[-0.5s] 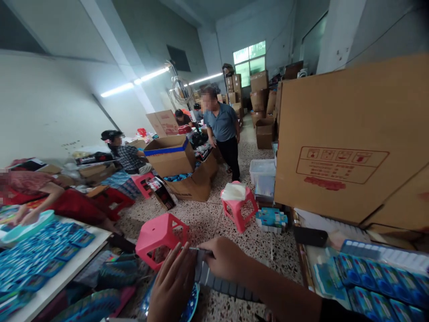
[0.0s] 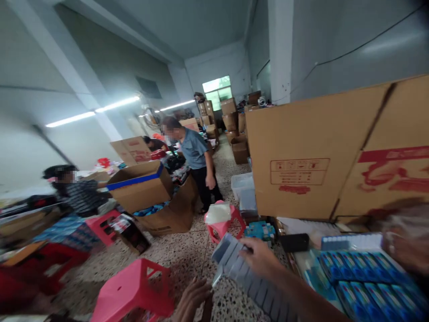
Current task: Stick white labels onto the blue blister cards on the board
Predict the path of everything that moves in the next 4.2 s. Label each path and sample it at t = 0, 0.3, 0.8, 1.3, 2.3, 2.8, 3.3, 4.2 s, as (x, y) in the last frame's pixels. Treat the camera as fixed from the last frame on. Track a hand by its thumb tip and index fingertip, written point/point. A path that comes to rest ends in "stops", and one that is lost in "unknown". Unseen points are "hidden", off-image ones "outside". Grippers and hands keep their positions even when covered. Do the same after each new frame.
holographic label sheet with white backing: (251, 280) (416, 313) outside outside outside outside (188, 310) outside
small holographic label strip: (217, 278) (266, 275) (359, 305) (362, 303) hidden hidden hidden hidden
left hand: (208, 292)/(212, 288) (261, 271)/(256, 270) (352, 290)/(345, 290) (362, 288)/(358, 292) (314, 300)/(303, 302) (254, 310)/(251, 297) (195, 318)/(204, 297) (195, 321)/(182, 312)
right hand: (250, 245)/(243, 245) (426, 292)/(418, 288) (376, 318)/(380, 309) (374, 314)/(378, 317) outside outside (216, 297)/(203, 278) outside/(210, 298)

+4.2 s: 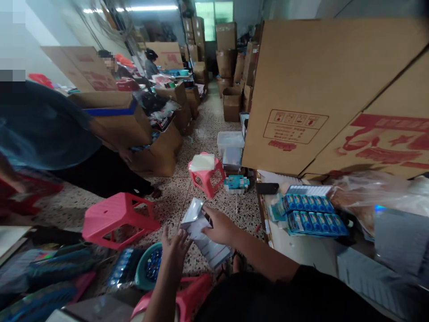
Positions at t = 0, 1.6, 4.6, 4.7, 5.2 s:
holographic label sheet with white backing: (204, 236) (180, 219) (370, 291) stops
small holographic label strip: hidden hidden hidden (325, 226) (336, 201)
left hand: (182, 229)/(169, 224) (163, 225)/(157, 221) unknown
right hand: (200, 234)/(195, 215) (201, 215)/(196, 204) (393, 270)/(389, 256) (395, 270)/(389, 258) (373, 235)/(363, 237)

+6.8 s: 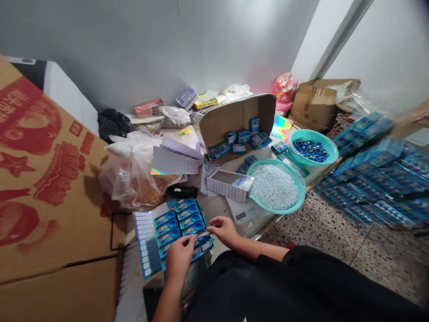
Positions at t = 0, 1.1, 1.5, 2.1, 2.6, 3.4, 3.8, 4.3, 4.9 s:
holographic label sheet with white backing: (229, 184) (209, 172) (205, 204) (216, 202) (215, 207) (218, 183) stops
small holographic label strip: hidden hidden hidden hidden hidden (193, 231) (196, 226) (225, 228) (238, 251)
left hand: (197, 235)/(197, 239) (202, 224)/(192, 223) (206, 205)/(202, 200) (218, 206)/(213, 188) (221, 209)/(227, 197) (186, 234)/(177, 235) (192, 228)/(182, 227) (224, 229)/(217, 225) (235, 251)/(232, 255)
right hand: (204, 229)/(208, 225) (231, 190)/(225, 189) (227, 213)/(226, 186) (229, 194)/(228, 198) (232, 192)/(221, 193) (216, 202)/(209, 191) (201, 229)/(197, 225) (227, 228)/(228, 228) (242, 249)/(240, 246)

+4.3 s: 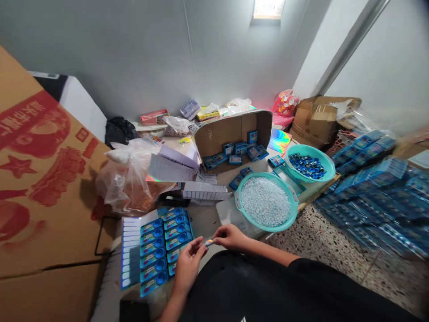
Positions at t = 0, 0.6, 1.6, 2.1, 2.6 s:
holographic label sheet with white backing: (206, 191) (206, 191) (202, 186) (199, 182) (195, 228)
small holographic label strip: (208, 242) (223, 269) (228, 261) hidden hidden
left hand: (205, 244)/(201, 239) (219, 269)/(217, 273) unknown
right hand: (210, 243)/(212, 243) (227, 267)/(226, 263) (241, 262)/(236, 260) (226, 224)/(227, 198) (220, 226)/(208, 220)

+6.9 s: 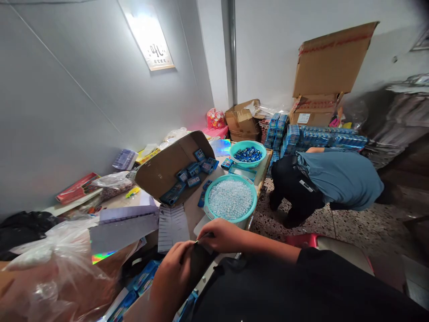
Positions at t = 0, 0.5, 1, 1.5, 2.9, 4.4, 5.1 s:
holographic label sheet with white backing: (196, 259) (208, 253) (171, 255) (182, 225) (170, 222) (170, 222) (158, 238)
small holographic label strip: hidden hidden (205, 253) (149, 295) (119, 303) (166, 291) hidden
left hand: (192, 249)/(198, 247) (201, 251)/(203, 236) (196, 268)/(198, 267) (135, 304)/(131, 311) (130, 295)/(138, 296) (156, 295)/(155, 305) (165, 289)/(158, 279)
right hand: (203, 242)/(196, 244) (204, 234)/(201, 237) (209, 224)/(206, 225) (191, 239)/(183, 229) (156, 250)/(164, 258) (175, 282)/(185, 274) (194, 231)/(186, 231)

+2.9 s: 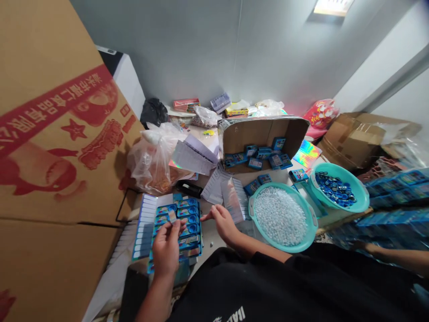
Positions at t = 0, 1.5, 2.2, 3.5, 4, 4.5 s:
holographic label sheet with white backing: (233, 199) (233, 199) (219, 203) (286, 258) (258, 235) (242, 224)
small holographic label strip: (172, 217) (191, 230) hidden hidden hidden hidden
left hand: (180, 221)/(181, 222) (187, 227)/(182, 231) (199, 244)/(201, 235) unknown
right hand: (210, 208)/(209, 216) (198, 230)/(206, 231) (236, 215)/(230, 207) (268, 247)/(260, 232) (260, 242)/(257, 235) (244, 229)/(245, 216)

